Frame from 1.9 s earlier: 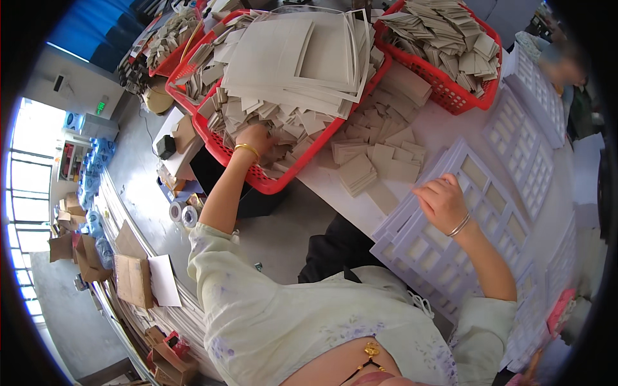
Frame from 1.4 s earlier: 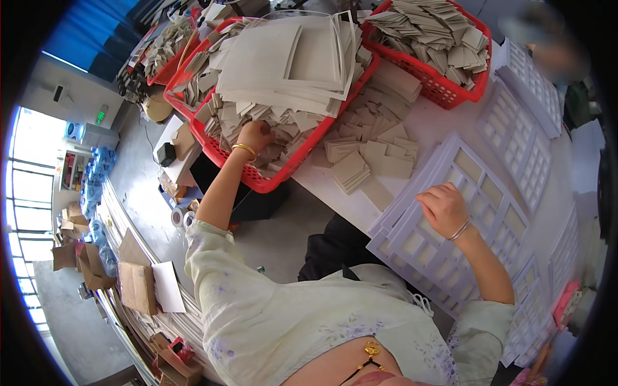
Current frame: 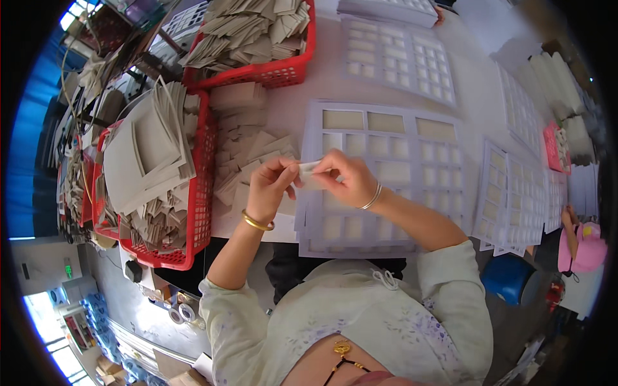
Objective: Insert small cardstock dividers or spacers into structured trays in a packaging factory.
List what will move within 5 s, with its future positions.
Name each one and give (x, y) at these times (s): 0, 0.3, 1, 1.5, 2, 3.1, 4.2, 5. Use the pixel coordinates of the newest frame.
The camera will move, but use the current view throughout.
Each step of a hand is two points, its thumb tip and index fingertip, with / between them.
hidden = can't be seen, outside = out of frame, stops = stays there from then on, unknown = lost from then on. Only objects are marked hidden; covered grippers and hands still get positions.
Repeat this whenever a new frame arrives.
small grey card: (305, 172) (328, 141) stops
small grey card: (313, 169) (368, 136) (354, 143) stops
small grey card: hidden hidden hidden hidden hidden (360, 171) (378, 146) (378, 145)
small grey card: hidden hidden hidden hidden hidden (365, 164) (398, 146) (396, 145)
left hand: (295, 167)/(298, 167) (316, 131)/(316, 133) (322, 148)/(327, 144) (213, 199)/(212, 192) (174, 220)/(171, 220) (346, 167)/(347, 171) (370, 140)/(369, 139) (359, 152)/(368, 147)
right hand: (317, 178)/(316, 169) (368, 131)/(371, 129) (359, 144)/(357, 142) (368, 145)/(366, 145) (370, 143)/(368, 142) (368, 180)/(365, 169) (400, 144)/(398, 138) (403, 158)/(399, 156)

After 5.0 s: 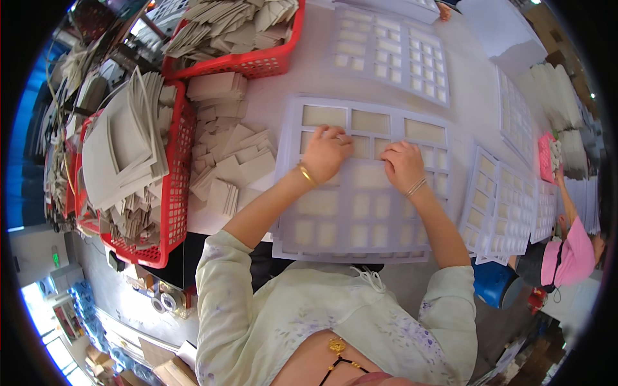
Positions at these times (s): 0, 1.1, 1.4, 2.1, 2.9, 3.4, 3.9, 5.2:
rectangular grey card: hidden (270, 201) (267, 197) (253, 176) (326, 207) (319, 208) stops
rectangular grey card: (258, 166) (256, 169) (257, 168) (336, 160) (348, 161) (330, 168) (323, 169) (321, 168)
small grey card: hidden hidden hidden (280, 193) (308, 217) hidden hidden hidden
left hand: (341, 153)/(351, 148) (272, 210)/(272, 190) (275, 204)/(276, 185) (254, 172)/(248, 166) (325, 192)/(331, 187) (300, 211)/(312, 199) (323, 218)/(330, 205) (217, 127)/(214, 117)
right hand: (388, 161)/(384, 158) (268, 167)/(260, 157) (262, 161)/(256, 156) (350, 155)/(351, 137) (365, 163)/(373, 145) (347, 163)/(352, 155) (338, 164)/(340, 158) (337, 179)/(337, 182)

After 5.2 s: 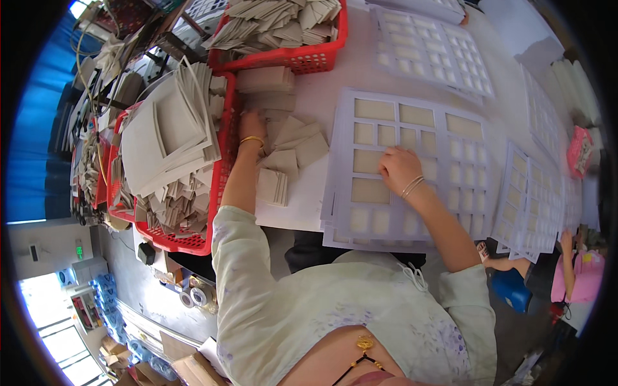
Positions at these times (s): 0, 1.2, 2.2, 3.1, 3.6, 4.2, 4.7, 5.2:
small grey card: hidden (370, 199) (361, 219) stops
small grey card: hidden (375, 194) (386, 210) (378, 221) stops
left hand: (262, 121)/(259, 111) (362, 211)/(359, 189) (350, 227)/(361, 225) (352, 236)/(359, 225) (354, 239)/(359, 225) (350, 238)/(343, 204) (345, 238)/(339, 201) (339, 236)/(334, 200)
right hand: (385, 170)/(385, 173) (383, 198)/(383, 182) (399, 206)/(395, 195) (382, 215)/(377, 209) (380, 229)/(375, 219) (394, 231)/(388, 219) (484, 238)/(485, 238) (475, 231)/(482, 230)

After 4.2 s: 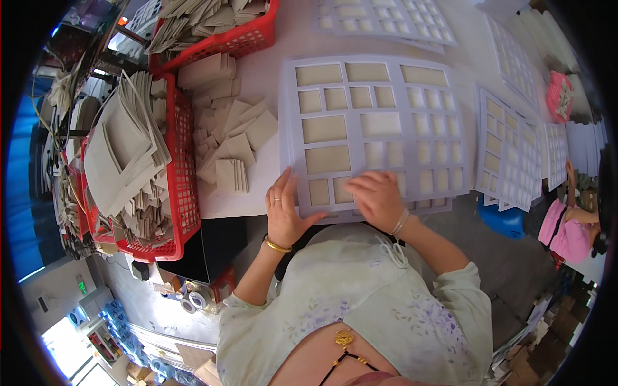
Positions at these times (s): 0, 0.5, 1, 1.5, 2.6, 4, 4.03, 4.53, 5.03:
lavender compartment tray: (375, 135) (381, 134) (382, 136) (417, 135) (518, 146) stops
lavender compartment tray: hidden hidden hidden (297, 104) (362, 121) (376, 128) stops
left hand: (319, 212)/(301, 178) (315, 213)/(297, 176) (308, 213)/(292, 176) (303, 213)/(287, 174) (315, 203)/(298, 170) (311, 206)/(298, 178) stops
right hand: (363, 198)/(354, 186) (468, 190)/(470, 190) (457, 184)/(465, 182) (506, 185)/(496, 180) (367, 62)/(363, 57) (448, 90)/(445, 70) (449, 91)/(446, 71) (447, 80)/(440, 62) (444, 85)/(437, 69)

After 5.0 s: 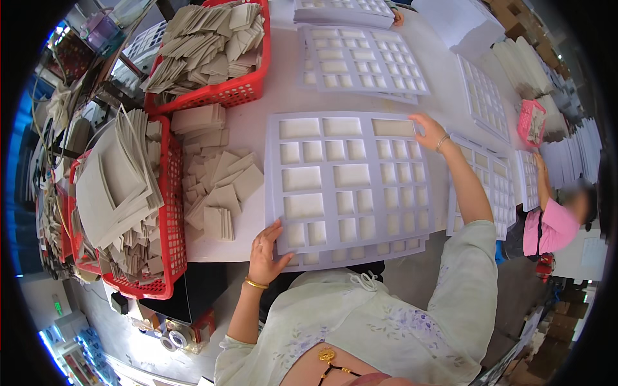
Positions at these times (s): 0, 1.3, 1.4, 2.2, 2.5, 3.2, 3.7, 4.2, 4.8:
wide grey card: hidden (223, 43) (223, 43) (315, 128) (297, 123) (299, 130) stops
wide grey card: hidden (221, 41) (221, 41) (332, 111) (356, 98) (351, 116) (342, 128) stops
left hand: (291, 253)/(281, 229) (265, 229)/(253, 214) (263, 226)/(253, 212) (286, 124)/(289, 127) (277, 115)/(278, 114) (283, 124)/(283, 122) (282, 134)/(283, 129) (264, 199)/(266, 192) (151, 256)/(145, 253)
right hand: (416, 135)/(410, 121) (236, 44)/(235, 41) (237, 44)/(238, 40) (344, 122)/(345, 116) (374, 102)/(374, 101) (366, 113)/(364, 111) (352, 122)/(351, 120) (352, 132)/(354, 134) (358, 122)/(359, 122)

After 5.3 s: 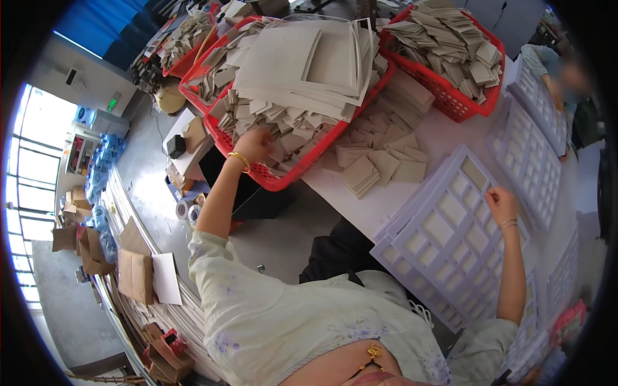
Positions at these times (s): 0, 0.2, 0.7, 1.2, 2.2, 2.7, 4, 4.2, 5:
small grey card: hidden hidden (463, 192) (507, 217) (477, 210) (487, 214) hidden hidden hidden
stack of small grey cards: hidden hidden hidden hidden (445, 209) (450, 220) (437, 204) (434, 207) (435, 175)
left hand: (269, 152)/(267, 144) (298, 137)/(295, 131) (306, 135)/(302, 127) (278, 137)/(271, 127) (443, 212)/(440, 204) (450, 202)/(458, 209) (436, 195)/(441, 194) (440, 200)/(441, 202) (436, 174)/(436, 166)
right hand: (486, 194)/(488, 196) (462, 193)/(464, 183) (464, 196)/(463, 188) (507, 219)/(514, 210) (477, 210)/(482, 200) (488, 222)/(490, 218) (463, 205)/(464, 199) (457, 206)/(455, 202) (471, 195)/(469, 193)

